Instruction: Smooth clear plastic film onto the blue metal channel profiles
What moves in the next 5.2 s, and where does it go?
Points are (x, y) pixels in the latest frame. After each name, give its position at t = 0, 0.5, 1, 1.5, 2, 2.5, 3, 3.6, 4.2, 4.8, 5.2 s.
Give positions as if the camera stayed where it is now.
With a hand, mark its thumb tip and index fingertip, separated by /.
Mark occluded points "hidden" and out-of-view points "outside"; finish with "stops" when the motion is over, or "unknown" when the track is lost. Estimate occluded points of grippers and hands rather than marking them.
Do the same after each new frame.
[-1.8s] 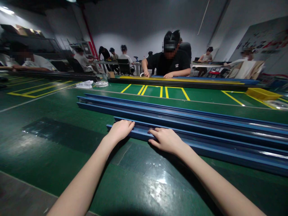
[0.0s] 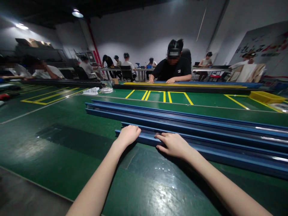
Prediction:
blue metal channel: (204, 148) (204, 148) (204, 148) (204, 148) (204, 148) (204, 148) (204, 148) (204, 148) (204, 148) (229, 151) (198, 144)
left hand: (139, 128)/(138, 134) (139, 129)/(138, 134) (133, 128)/(132, 134) (128, 127)/(129, 133) (124, 125)/(125, 131) (129, 120)/(130, 119) (145, 128)/(145, 127) (143, 128)/(145, 127) (163, 132)/(162, 131) (211, 142)/(201, 139) (184, 135)/(178, 134)
right hand: (158, 146)/(155, 138) (158, 146)/(155, 138) (159, 146)/(155, 137) (159, 146)/(155, 139) (158, 145)/(156, 141) (158, 145)/(156, 142) (158, 144)/(159, 143) (221, 143)/(219, 141) (260, 148)/(255, 151) (234, 141)/(230, 146) (202, 135)/(199, 138)

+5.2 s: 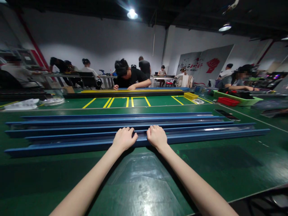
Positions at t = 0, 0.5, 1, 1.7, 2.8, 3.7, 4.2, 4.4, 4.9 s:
blue metal channel: (153, 137) (145, 139) (144, 137) (142, 137) (142, 131) (138, 125) (140, 125) (140, 125) (138, 126)
left hand: (137, 133)/(135, 133) (125, 133)/(124, 132) (116, 134)/(116, 132) (106, 133)/(107, 132) (107, 128)/(108, 127) (103, 122)/(105, 121) (104, 122)/(106, 122) (108, 119)/(107, 121) (130, 112)/(129, 108)
right hand: (150, 129)/(151, 132) (149, 130)/(151, 131) (165, 126)/(167, 130) (157, 127)/(159, 130) (154, 124)/(156, 124) (147, 119)/(149, 120) (147, 119)/(148, 119) (147, 117)/(149, 120) (144, 112)/(144, 109)

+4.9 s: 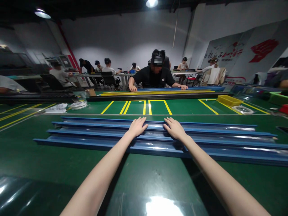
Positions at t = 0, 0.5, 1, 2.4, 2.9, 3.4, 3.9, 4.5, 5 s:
blue metal channel: (154, 125) (154, 126) (156, 124) (154, 162) (153, 164) (153, 165) (154, 165) (155, 165) (137, 165)
left hand: (147, 125)/(146, 118) (151, 125)/(147, 119) (151, 124)/(147, 120) (142, 165)/(139, 143) (139, 169)/(137, 149) (140, 170)/(136, 150) (140, 170)/(135, 149) (140, 168)/(136, 149) (153, 163)/(153, 154)
right hand: (164, 125)/(164, 120) (159, 125)/(162, 121) (158, 124)/(165, 123) (159, 170)/(169, 153) (155, 173)/(165, 158) (155, 175)/(163, 158) (165, 171)/(167, 154) (212, 162)/(211, 159) (201, 163)/(202, 162)

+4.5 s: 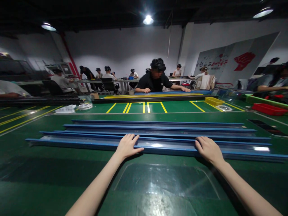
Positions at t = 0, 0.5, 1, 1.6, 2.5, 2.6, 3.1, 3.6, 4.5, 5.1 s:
blue metal channel: (154, 147) (142, 146) (127, 145) (114, 145) (109, 144) (111, 144) (116, 144) (116, 144) (112, 146) (117, 145)
left hand: (143, 148)/(139, 136) (153, 142)/(152, 137) (163, 144)/(160, 143) (143, 142)/(143, 140) (160, 143)/(158, 138) (159, 143)/(158, 138) (162, 144)/(162, 138) (168, 149)/(169, 144) (167, 148)/(167, 143) (170, 156)/(170, 156)
right hand: (195, 142)/(196, 141) (188, 142)/(189, 143) (171, 143)/(173, 144) (202, 144)/(202, 144) (179, 139)/(180, 141) stops

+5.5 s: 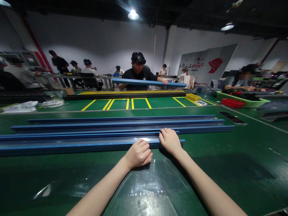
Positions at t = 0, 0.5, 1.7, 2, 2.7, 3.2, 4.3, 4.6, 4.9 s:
clear plastic film strip: (144, 178) (144, 178) (144, 178) (141, 167) (132, 152) (132, 138) (117, 143) stops
left hand: (152, 153)/(147, 156) (156, 154)/(148, 157) (136, 171)/(134, 165) (128, 158)/(125, 156) (92, 140)/(93, 141) (99, 125)/(101, 125) (40, 138)/(38, 138) (73, 124)/(74, 125) (128, 126)/(129, 128)
right hand: (160, 133)/(161, 134) (160, 135)/(160, 133) (155, 171)/(156, 167) (160, 150)/(160, 152) (172, 133)/(167, 131) (167, 133)/(164, 131) (164, 135)/(163, 134) (163, 134)/(165, 133) (163, 134)/(164, 137)

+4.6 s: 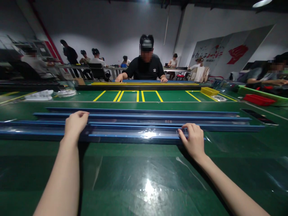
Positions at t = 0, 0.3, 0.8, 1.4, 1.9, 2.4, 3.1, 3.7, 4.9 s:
left hand: (89, 114)/(89, 115) (144, 120)/(144, 122) (173, 148)/(175, 137) (173, 147)/(173, 135) (171, 147)/(172, 137) (172, 148)/(175, 138) stops
right hand: (180, 130)/(182, 129) (180, 131)/(181, 134) (181, 131)/(179, 132) (178, 133)/(176, 134) (189, 128)/(188, 131) (178, 134)/(175, 131) (178, 134)/(174, 130) (188, 128)/(189, 131) (182, 130)/(179, 129)

